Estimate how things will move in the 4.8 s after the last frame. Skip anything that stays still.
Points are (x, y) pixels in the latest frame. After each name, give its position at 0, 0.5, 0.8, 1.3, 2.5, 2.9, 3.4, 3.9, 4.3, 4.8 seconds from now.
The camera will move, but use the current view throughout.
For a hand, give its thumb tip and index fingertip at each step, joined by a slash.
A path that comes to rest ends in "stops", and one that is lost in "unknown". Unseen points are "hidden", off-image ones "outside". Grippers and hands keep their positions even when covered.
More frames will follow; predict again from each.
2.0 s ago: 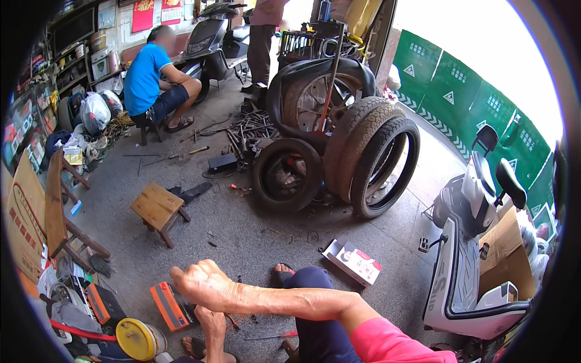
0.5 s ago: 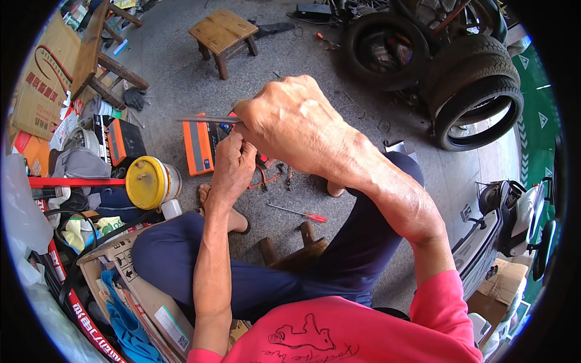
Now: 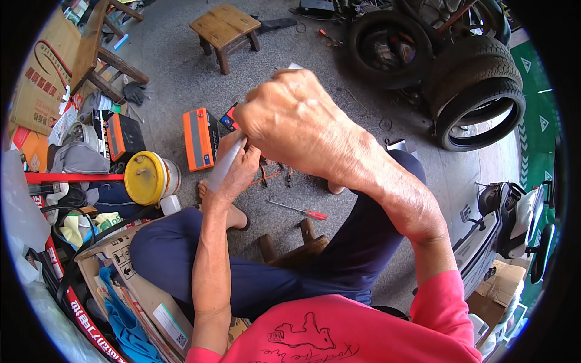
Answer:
metal T-handle socket wrench: (240, 138) (237, 115) (230, 116) (226, 116) (190, 83) stops
left hand: (261, 131)/(257, 132) (259, 129)/(257, 135) (255, 132)/(253, 133) (266, 143)/(253, 124) (207, 98)/(208, 106) (216, 103)/(215, 90) (208, 97)/(212, 85) (211, 94)/(211, 89) (212, 93)/(212, 98) (210, 93)/(210, 101)
right hand: (258, 125)/(260, 119) (239, 105)/(261, 97) (255, 133)/(257, 120) (245, 132)/(247, 122) (197, 91)/(193, 85) (200, 93)/(191, 87) (187, 91)/(188, 93) (194, 90)/(183, 91) (202, 85)/(187, 77) (196, 83)/(180, 79)

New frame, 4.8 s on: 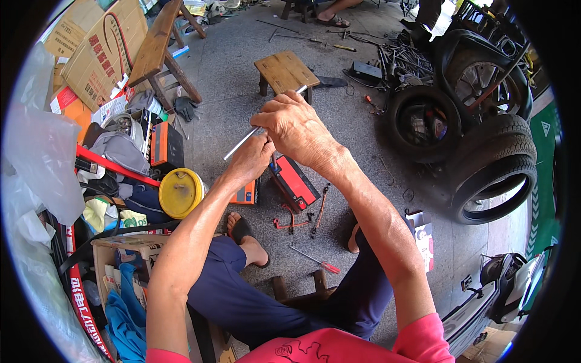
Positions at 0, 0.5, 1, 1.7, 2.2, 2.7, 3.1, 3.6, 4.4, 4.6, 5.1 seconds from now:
metal T-handle socket wrench: (260, 128) (265, 122) (255, 126) (276, 131) (273, 120) (270, 120) (261, 122) (249, 121) (258, 117) (253, 127) (259, 120)
left hand: (272, 142)/(268, 149) (274, 144)/(270, 150) (268, 138)/(269, 139) (282, 142)/(281, 146) (277, 142)/(276, 144) (275, 139)/(276, 138) (268, 145)/(266, 140) (274, 142)/(274, 137) (266, 145)/(268, 147) (263, 146)/(262, 151) (271, 145)/(271, 144)
right hand: (269, 134)/(256, 126) (267, 127)/(275, 124) (273, 129)/(267, 113) (271, 101)/(288, 107) (276, 112)/(287, 115) (280, 123)/(283, 119) (263, 130)/(262, 118) (268, 127)/(269, 123) (263, 124)/(268, 121) (263, 127)/(265, 115) (267, 130)/(270, 131)

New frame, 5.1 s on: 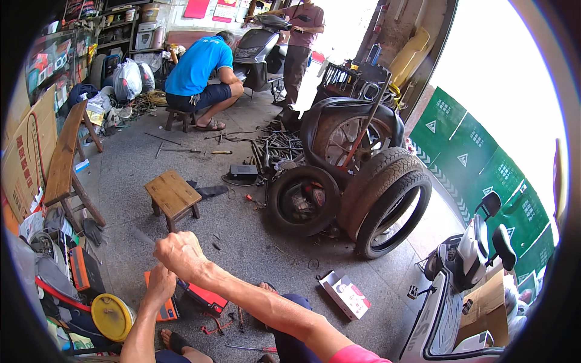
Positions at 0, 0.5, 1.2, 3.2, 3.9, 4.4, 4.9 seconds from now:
left hand: (174, 266)/(173, 265) (172, 268)/(173, 266) (168, 271)/(170, 266) (179, 300)/(174, 297) (173, 278)/(169, 275) (172, 270)/(172, 268) (170, 272)/(170, 268)
right hand: (166, 256)/(169, 257) (155, 247)/(165, 248) (150, 247)/(163, 254) (153, 254)/(162, 256) stops

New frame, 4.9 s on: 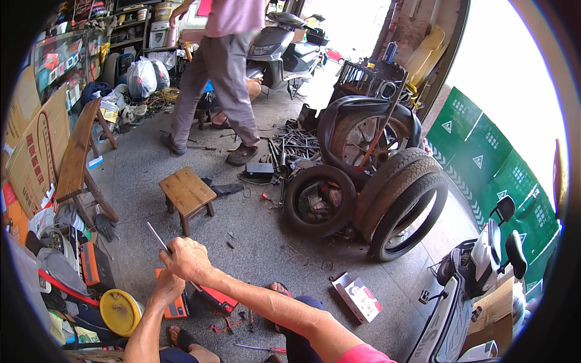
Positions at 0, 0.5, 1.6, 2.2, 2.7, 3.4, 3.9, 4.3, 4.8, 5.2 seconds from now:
metal T-handle socket wrench: (171, 253) (170, 253) (190, 253) (228, 276) (219, 278) (224, 281) (219, 277) (217, 280) (216, 296) (214, 294)
left hand: (182, 270)/(182, 266) (180, 270)/(181, 266) (192, 267)/(187, 268) (197, 289)/(194, 287) (208, 291)/(214, 287) (226, 294)/(223, 292) (223, 295)/(219, 295) (227, 293)/(223, 292) (228, 307)/(231, 307) (225, 306)/(231, 311)
right hand: (163, 254)/(173, 255) (163, 254)/(172, 256) (186, 250)/(191, 255) (227, 268)/(232, 269) (216, 271)/(221, 270) (223, 276)/(227, 276) (218, 279)/(223, 277) (223, 284)/(223, 278) (218, 300)/(222, 295) (202, 294)/(216, 298)

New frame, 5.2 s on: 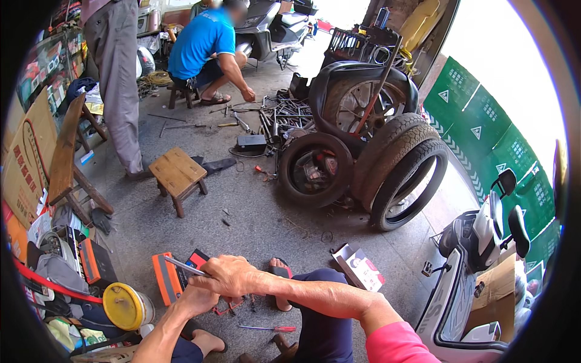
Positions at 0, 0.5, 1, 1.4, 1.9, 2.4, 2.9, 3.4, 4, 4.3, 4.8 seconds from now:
metal T-handle socket wrench: (207, 277) (205, 271) (208, 277) (193, 270) (202, 269) (214, 270) (210, 269) (209, 263) (222, 272) (195, 278) (183, 277)
left hand: (221, 289)/(228, 293) (222, 288)/(223, 283) (235, 268)/(236, 271) (212, 264)/(220, 271) (214, 264)/(216, 267) (222, 276)/(219, 261) (220, 269)/(214, 274) (218, 271)/(219, 265) (226, 277)/(220, 278) (227, 273)/(222, 274) (215, 283)/(210, 269)
right hand: (192, 279)/(209, 282) (207, 279)/(213, 268) (188, 308)/(192, 279) (211, 313)/(181, 265) (237, 214)/(249, 215) (241, 222)/(255, 223) (237, 223)/(251, 225) (256, 244)/(260, 239) (221, 293)/(220, 283) (214, 289)/(215, 283) (215, 290)/(216, 281)

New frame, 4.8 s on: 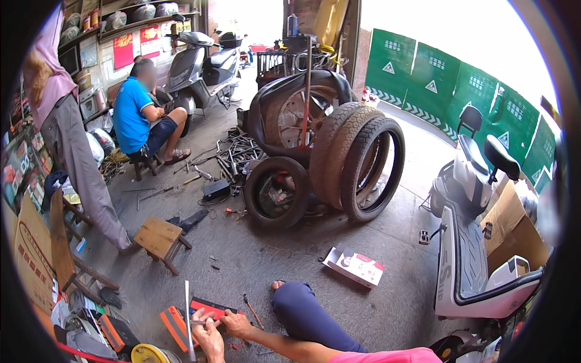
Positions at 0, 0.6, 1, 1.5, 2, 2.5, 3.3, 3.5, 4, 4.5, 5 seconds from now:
metal T-handle socket wrench: (191, 322) (200, 317) (193, 321) (191, 316) (202, 330) (191, 336) (120, 319) (120, 322) (124, 325) (127, 325) (129, 325)
left hand: (213, 318)/(206, 308) (212, 315)/(202, 308) (208, 315)/(203, 309) (208, 317)/(201, 312) (207, 311)/(214, 324) (184, 314)/(204, 325) (123, 302)/(137, 327) (126, 305)/(135, 337) (130, 310)/(134, 342) (134, 311)/(137, 343) (137, 312)/(139, 344)
right hand: (226, 327)/(224, 319) (225, 325)/(228, 319) (226, 325)/(230, 319) (225, 326)/(228, 318) (228, 326)/(229, 320) (225, 320)/(226, 314) (273, 349)/(273, 348) (283, 352)/(280, 352) (280, 349)/(279, 349) (279, 348)/(279, 349) (275, 349)/(275, 344)

